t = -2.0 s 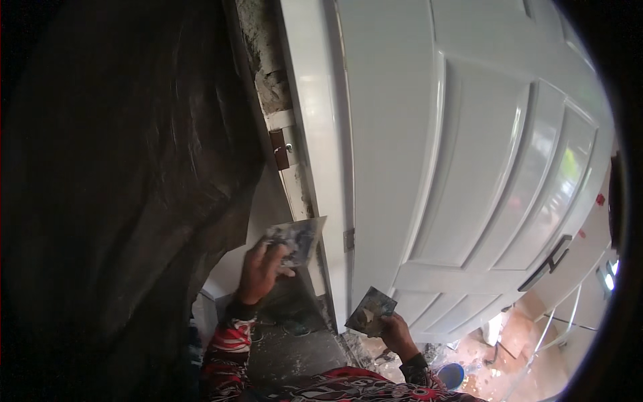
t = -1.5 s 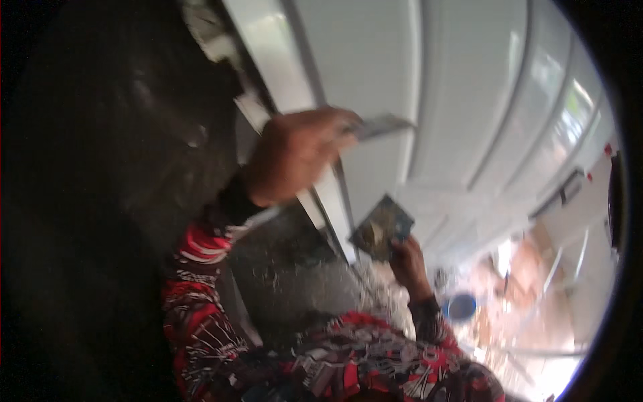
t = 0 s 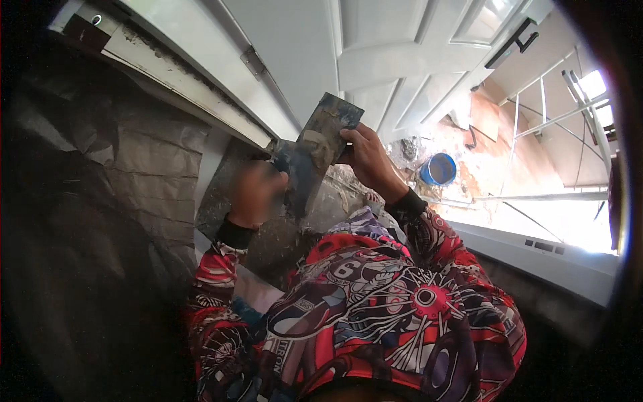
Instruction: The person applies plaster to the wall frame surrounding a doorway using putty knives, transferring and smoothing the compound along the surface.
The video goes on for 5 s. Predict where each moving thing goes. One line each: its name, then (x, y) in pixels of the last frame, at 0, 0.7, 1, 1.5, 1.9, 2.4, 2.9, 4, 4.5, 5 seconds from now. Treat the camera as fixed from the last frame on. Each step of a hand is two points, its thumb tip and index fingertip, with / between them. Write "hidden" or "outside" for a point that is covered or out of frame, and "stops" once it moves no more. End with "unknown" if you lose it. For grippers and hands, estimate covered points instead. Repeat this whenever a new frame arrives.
small dark steel putty knife: (333, 126) (326, 122) (335, 115) (340, 113) (341, 117) (336, 125) (334, 126) (339, 126) (336, 125) (343, 123)
left hand: (284, 176)/(290, 168) (38, 131)/(26, 135) unknown
right hand: (344, 135)/(333, 136) (345, 130)/(332, 121) (353, 125)/(341, 112) (359, 109)/(346, 109) (361, 113)/(348, 113) (356, 132)/(345, 125) (355, 133)/(343, 122) (360, 128)/(347, 123) (355, 130)/(345, 128) (360, 131)/(352, 124)

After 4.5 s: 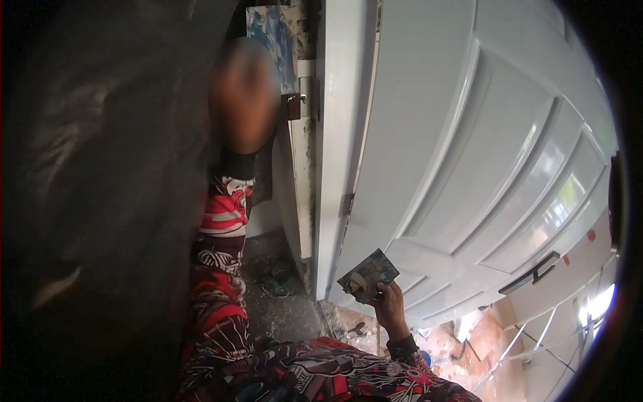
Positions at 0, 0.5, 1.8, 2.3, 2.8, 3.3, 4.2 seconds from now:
large blue steel putty knife: (272, 48) outside (320, 48) (315, 70) (325, 193) (339, 261) (327, 257)
small dark steel putty knife: (368, 275) (372, 278) (367, 274) (365, 275) (365, 265) (370, 256) (395, 270)
left hand: (267, 53)/(263, 45) outside (292, 72)/(291, 76) (291, 93)/(290, 97) (310, 219)/(313, 215) (304, 258)/(335, 249) (313, 265)/(314, 264)
right hand: (377, 286)/(372, 281) (380, 290)/(378, 282) (369, 288)/(373, 279) (378, 287)/(374, 279) (367, 283)/(371, 272) (370, 275)/(363, 261) (404, 286)/(399, 276)

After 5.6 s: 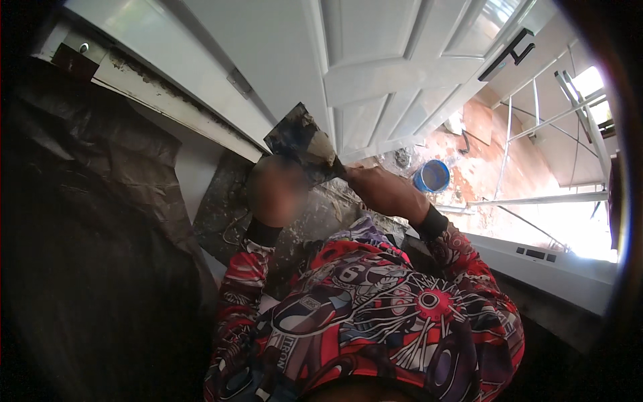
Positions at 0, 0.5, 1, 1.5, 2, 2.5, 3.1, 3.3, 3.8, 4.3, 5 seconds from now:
large blue steel putty knife: (298, 141) (280, 118) (312, 150) (268, 142) (271, 149) (301, 154) (298, 157) (304, 164) (302, 173) (291, 172) (98, 102)
small dark steel putty knife: (333, 168) (338, 146) (345, 136) (349, 130) (351, 134) (335, 151) (347, 147) (339, 149) (337, 153) (335, 152) (342, 137)
left hand: (297, 166)/(301, 152) (274, 150)/(272, 149) (287, 184)/(295, 147) (263, 170)/(254, 184) (266, 179)/(265, 164) (288, 159)/(306, 160) (275, 171)/(288, 154) (273, 175)/(287, 160) (270, 183)/(288, 166) (274, 182)/(277, 173) (107, 145)/(91, 131)
right hand: (357, 188)/(344, 179) (358, 166)/(355, 157) (364, 143)/(352, 130) (375, 133)/(364, 128) (376, 136)/(364, 131) (357, 152)/(344, 144) (367, 142)/(356, 143) (360, 144)/(353, 149) (356, 144)/(347, 147) (351, 141)/(341, 146) (363, 139)/(350, 132)

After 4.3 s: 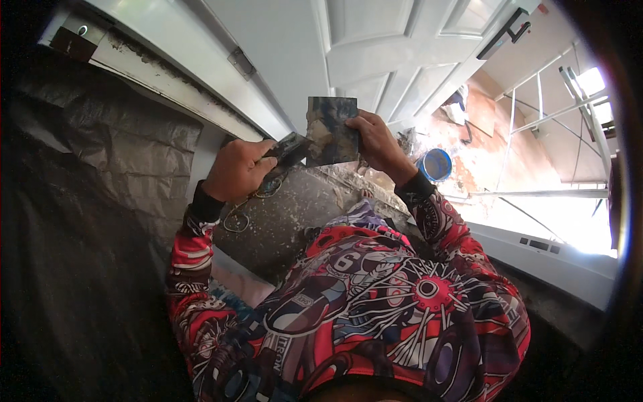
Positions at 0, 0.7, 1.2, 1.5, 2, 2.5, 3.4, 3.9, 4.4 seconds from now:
large blue steel putty knife: (286, 151) (91, 75) hidden hidden hidden hidden hidden outside (206, 90)
small dark steel putty knife: (333, 131) (340, 117) (336, 116) (332, 114) (331, 115) (336, 116) (333, 111) (332, 113) (320, 111)
left hand: (269, 161)/(273, 152) (97, 116)/(83, 104) unknown
right hand: (349, 119)/(339, 125) (361, 119)/(348, 112) (354, 115)/(342, 111) (354, 110)/(343, 107) (350, 113)/(341, 110) (355, 117)/(344, 111) (353, 107)/(338, 105) (348, 117)/(339, 109) (341, 114)/(331, 108)

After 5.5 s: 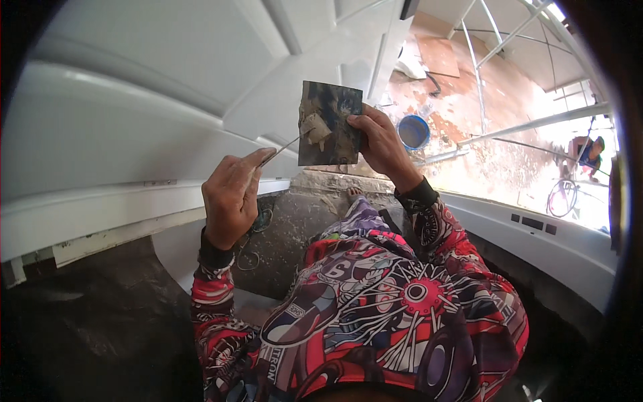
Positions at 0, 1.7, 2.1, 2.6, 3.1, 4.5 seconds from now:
large blue steel putty knife: (281, 150) (306, 159) (303, 159) (276, 164) (74, 334) hidden
small dark steel putty knife: (330, 123) (351, 123) (355, 134) (342, 143) (296, 183) (285, 161)
left hand: (257, 171)/(266, 152) (295, 154)/(294, 154) (283, 154)/(293, 146) (259, 177)/(261, 156) (101, 355)/(86, 348) unknown
right hand: (353, 119)/(339, 116) (362, 123)/(352, 128) (372, 131)/(359, 127) (360, 155)/(357, 143) (314, 165)/(299, 168) (301, 151)/(288, 150)

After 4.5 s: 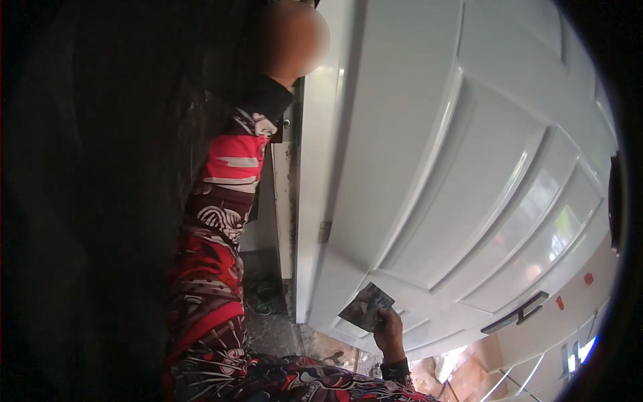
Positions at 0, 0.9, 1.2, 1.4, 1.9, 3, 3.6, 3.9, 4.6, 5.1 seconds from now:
large blue steel putty knife: (313, 4) (303, 25) (290, 8) (307, 9) outside (313, 48) hidden hidden (304, 71) (249, 90)
small dark steel putty knife: (366, 308) (348, 307) (340, 308) (337, 307) (354, 312) (346, 300) (333, 302) (336, 305) (336, 302) (314, 295)
left hand: (313, 13)/outside (290, 49)/(298, 32) (286, 17)/(285, 9) (305, 33)/(303, 24) (298, 29)/(291, 25) (303, 69)/(297, 67) outside (304, 25)/(295, 22) (284, 73)/(302, 63) (234, 104)/(240, 93)
right hand: (377, 315)/(374, 306) (359, 317)/(358, 308) (344, 319)/(346, 310) (343, 320)/(346, 310) (365, 319)/(361, 312) (359, 309)/(355, 300) (348, 311)/(341, 307) (351, 313)/(345, 306) (350, 310)/(345, 302) (328, 307)/(325, 296)

